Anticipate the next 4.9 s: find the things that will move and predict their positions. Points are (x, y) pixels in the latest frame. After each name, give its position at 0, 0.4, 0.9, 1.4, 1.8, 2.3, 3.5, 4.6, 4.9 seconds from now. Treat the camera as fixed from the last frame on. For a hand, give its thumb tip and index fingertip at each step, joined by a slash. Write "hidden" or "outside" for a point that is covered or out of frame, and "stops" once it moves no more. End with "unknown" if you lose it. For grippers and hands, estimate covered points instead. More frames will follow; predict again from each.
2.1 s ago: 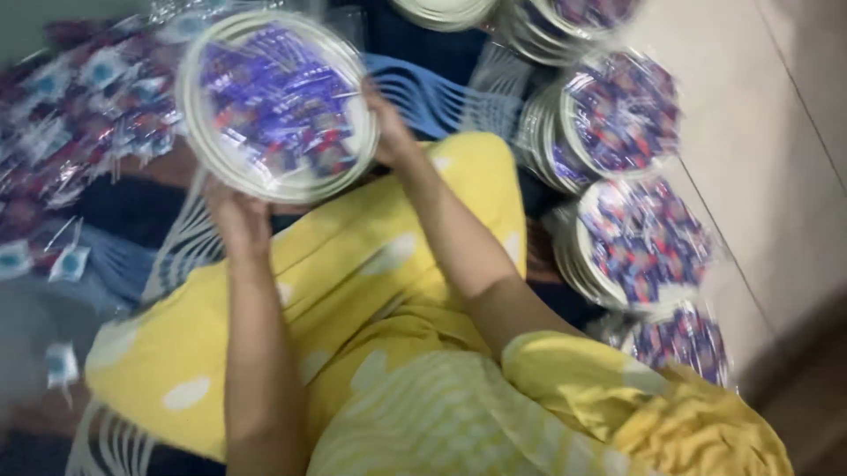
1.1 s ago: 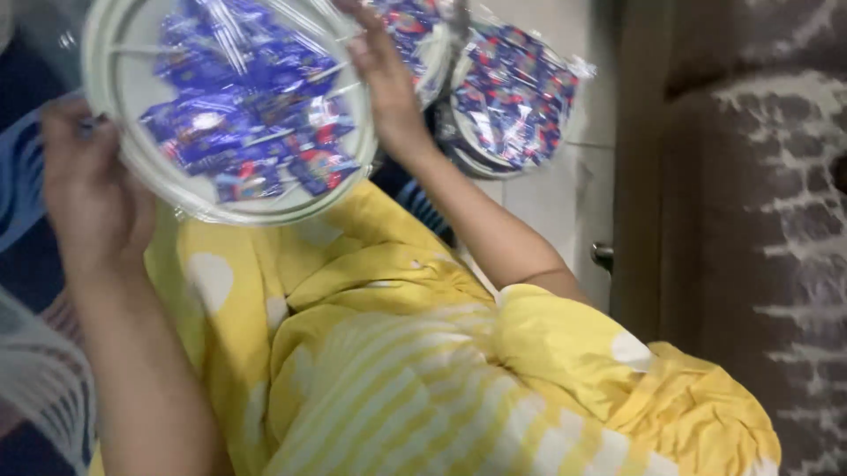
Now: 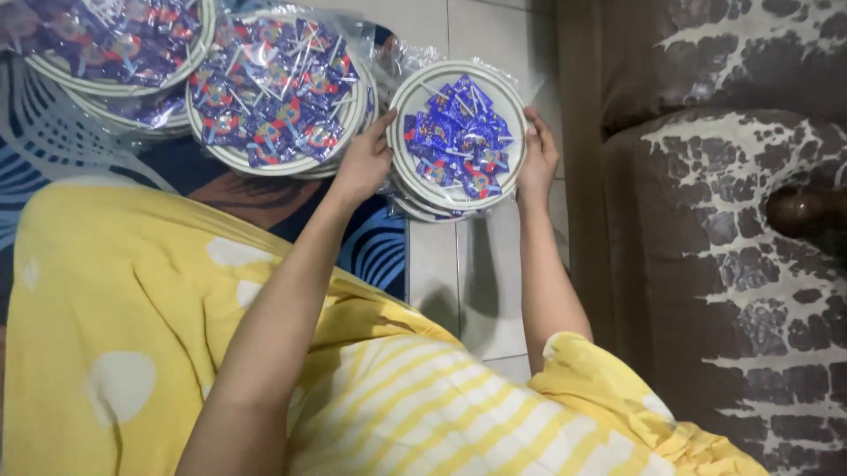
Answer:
left hand: (390, 153)/(400, 107) (390, 136)/(389, 102) (207, 107)/(186, 69) outside outside outside outside outside outside
right hand: (529, 130)/(527, 111) (540, 132)/(543, 113) (449, 76)/(440, 51) outside outside outside outside outside (15, 474)/outside

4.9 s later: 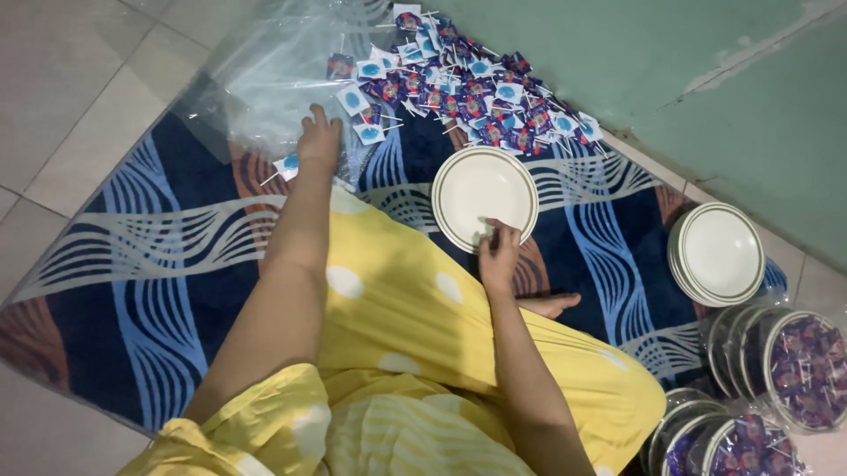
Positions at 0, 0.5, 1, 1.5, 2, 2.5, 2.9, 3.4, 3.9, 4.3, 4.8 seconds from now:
cream plate with striped rim: (484, 200) (484, 200) (484, 200) (484, 200) (484, 200) (507, 211) (516, 245) (517, 215) (547, 189) (595, 197) (586, 186)
clear plastic bag: (294, 103) (325, 115) (399, 162) (485, 204) (501, 168) (476, 139) (481, 137) (510, 151) (540, 171) (579, 214) (565, 211)
left hand: (331, 131)/(332, 124) (392, 129)/(402, 112) (466, 168)/(484, 152) (525, 230)/(530, 216) (459, 198)/(459, 183) (450, 161)/(443, 171) (447, 153)/(441, 160) (490, 200)/(479, 188) (504, 225)/(505, 218) (503, 268)/(496, 270) (517, 265)/(514, 223)
right hand: (483, 238)/(490, 223) (491, 239)/(494, 224) (516, 225)/(513, 215) (534, 215)/(553, 174) (542, 226)/(577, 206) (540, 233)/(556, 228) (562, 254)/(567, 243) (554, 245)/(557, 245) (544, 244)/(559, 243) (575, 239)/(599, 248) (544, 238)/(562, 232)

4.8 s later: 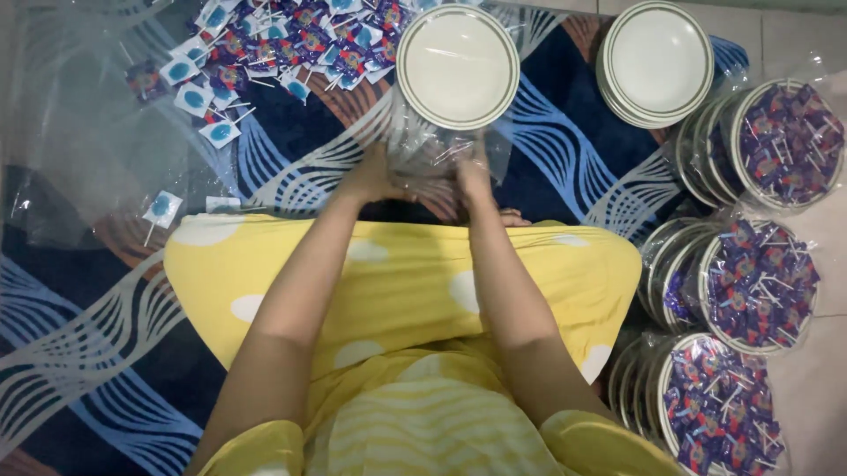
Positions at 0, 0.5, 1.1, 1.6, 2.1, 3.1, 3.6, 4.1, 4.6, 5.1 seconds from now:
cream plate with striped rim: (458, 67) (460, 72) (455, 66) (466, 65) (469, 68) (462, 75) (465, 78) (465, 63) (468, 86) (453, 86)
clear plastic bag: (453, 106) (455, 99) (457, 95) (461, 91) (465, 91) (458, 92) (462, 92) (463, 82) (465, 99) (452, 95)
left hand: (426, 192)/(407, 147) (401, 145)/(401, 136) (409, 150)/(412, 148) (406, 98)/(405, 103) (394, 128)/(395, 105) (411, 119)/(415, 111) (421, 129)/(410, 110) (419, 136)/(414, 131) (413, 117)/(412, 115) (400, 112)/(406, 104)
right hand: (451, 144)/(469, 127) (501, 169)/(510, 140) (511, 132)/(511, 124) (512, 129)/(517, 137) (531, 132)/(535, 114) (508, 123)/(504, 128) (498, 133)/(513, 115) (529, 106)/(531, 106) (521, 115)/(519, 122) (488, 123)/(507, 119)

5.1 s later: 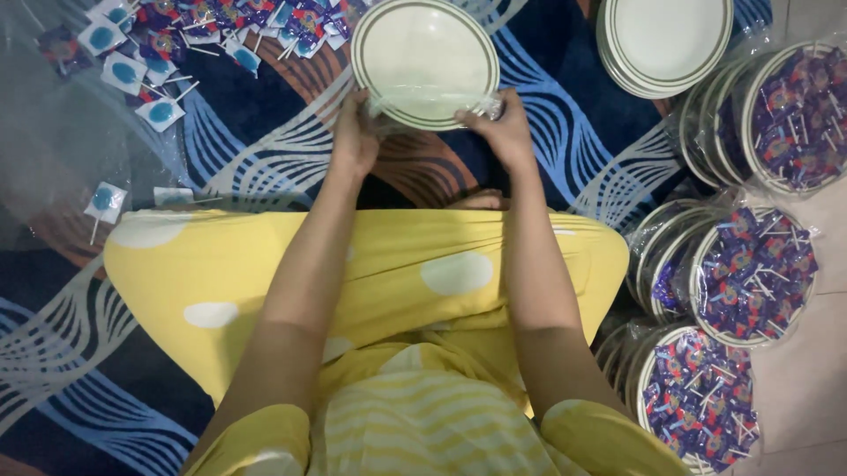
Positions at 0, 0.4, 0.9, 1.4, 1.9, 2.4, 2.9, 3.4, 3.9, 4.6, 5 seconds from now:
cream plate with striped rim: (425, 63) (417, 59) (421, 70) (434, 83) (447, 85) (431, 80) (441, 80) (434, 86) (443, 104) stops
clear plastic bag: (426, 71) (417, 68) (421, 67) (433, 81) (445, 85) (431, 81) (441, 85) (433, 86) (443, 106) stops
pile of wrapped lollipops: (205, 26) (205, 26) (205, 26) (205, 26) (205, 26) (205, 26) (205, 26) (205, 26) outside outside outside
left hand: (365, 92)/(373, 82) (355, 86)/(353, 75) (369, 92)/(366, 93) (389, 115)/(391, 99) (388, 120)/(391, 98) (378, 115)/(375, 104) (354, 115)/(330, 83) (276, 96)/(250, 54) outside outside (338, 15)/outside
right hand: (466, 107)/(488, 101) (484, 103)/(488, 91) (484, 94)/(483, 101) (466, 119)/(471, 107) (461, 131)/(477, 107) (462, 135)/(466, 112) (476, 133)/(490, 91) (418, 59)/(420, 32) outside outside (480, 25)/outside

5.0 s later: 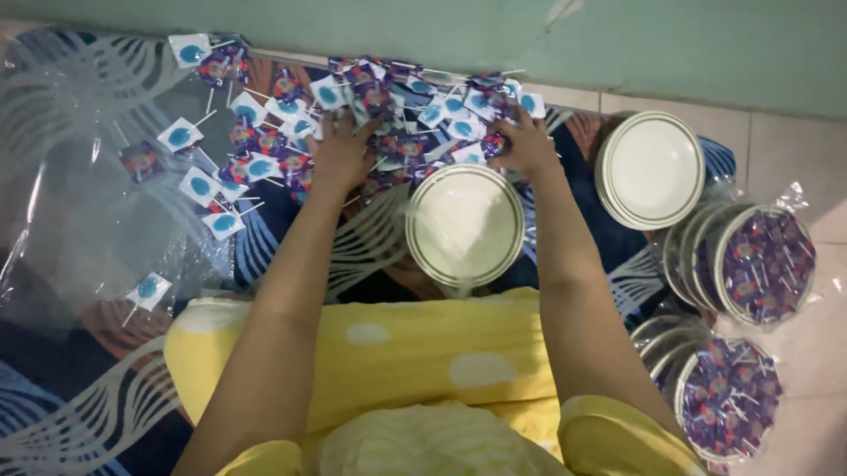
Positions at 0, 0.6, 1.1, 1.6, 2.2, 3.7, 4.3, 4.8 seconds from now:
cream plate with striped rim: (464, 225) (464, 225) (411, 210) stops
clear plastic bag: (464, 229) (464, 229) (411, 213) stops
purple and white wrapped lollipop: hidden hidden (504, 178) (505, 181) (479, 234) (395, 187) stops
purple and white wrapped lollipop: hidden hidden hidden (312, 243) (304, 287) (349, 332) (423, 313) (435, 271)
left hand: (370, 152)/(375, 124) (333, 202)/(338, 170) (315, 220)/(314, 183) (309, 226)/(300, 197) (298, 242)/(298, 227) (358, 271)/(369, 252) (420, 275)/(418, 255) (420, 269)/(412, 235)
right hand: (487, 164)/(493, 128) (524, 227)/(530, 188) (455, 208)/(471, 189) (495, 202)/(498, 181) (485, 248)/(484, 240) (450, 283)/(443, 277) (502, 249)/(494, 250) (490, 230)/(508, 192)

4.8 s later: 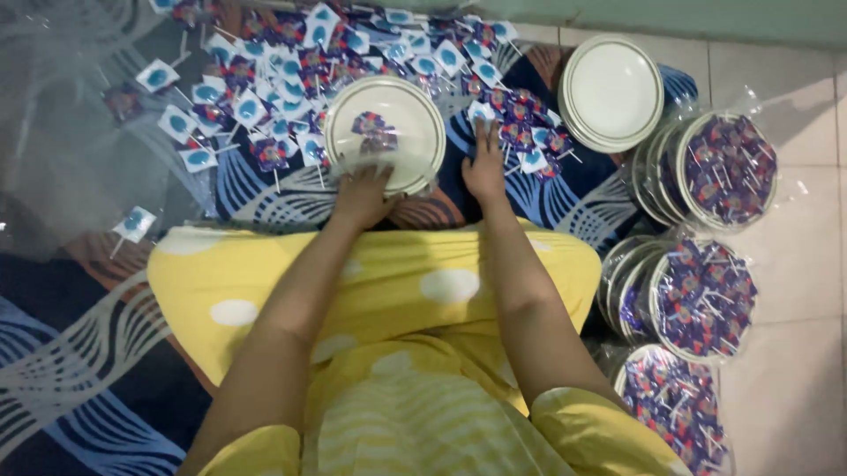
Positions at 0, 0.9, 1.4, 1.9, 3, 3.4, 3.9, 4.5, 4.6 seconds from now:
purple and white wrapped lollipop: hidden (405, 181) (400, 159) (410, 136) stops
purple and white wrapped lollipop: hidden hidden (312, 139) (311, 147) (412, 201) (403, 182) (374, 136) stops
purple and white wrapped lollipop: hidden (485, 116) (485, 116) (485, 116) (485, 116) (485, 116) (485, 116) (464, 151) (456, 166)
left hand: (401, 196)/(391, 166) (316, 152)/(317, 150) (317, 173)/(317, 151) (313, 166)/(298, 141) (400, 210)/(412, 199) (386, 194)/(396, 175) (402, 199)/(386, 170) (418, 188)/(389, 164) (416, 188)/(388, 165)
right hand: (468, 159)/(481, 118) (409, 199)/(406, 183) (382, 189)/(386, 172) (399, 198)/(396, 189) (511, 159)/(506, 153) (503, 160)/(498, 156) (495, 157)/(496, 137) (474, 160)/(467, 149) (465, 165)/(461, 159)

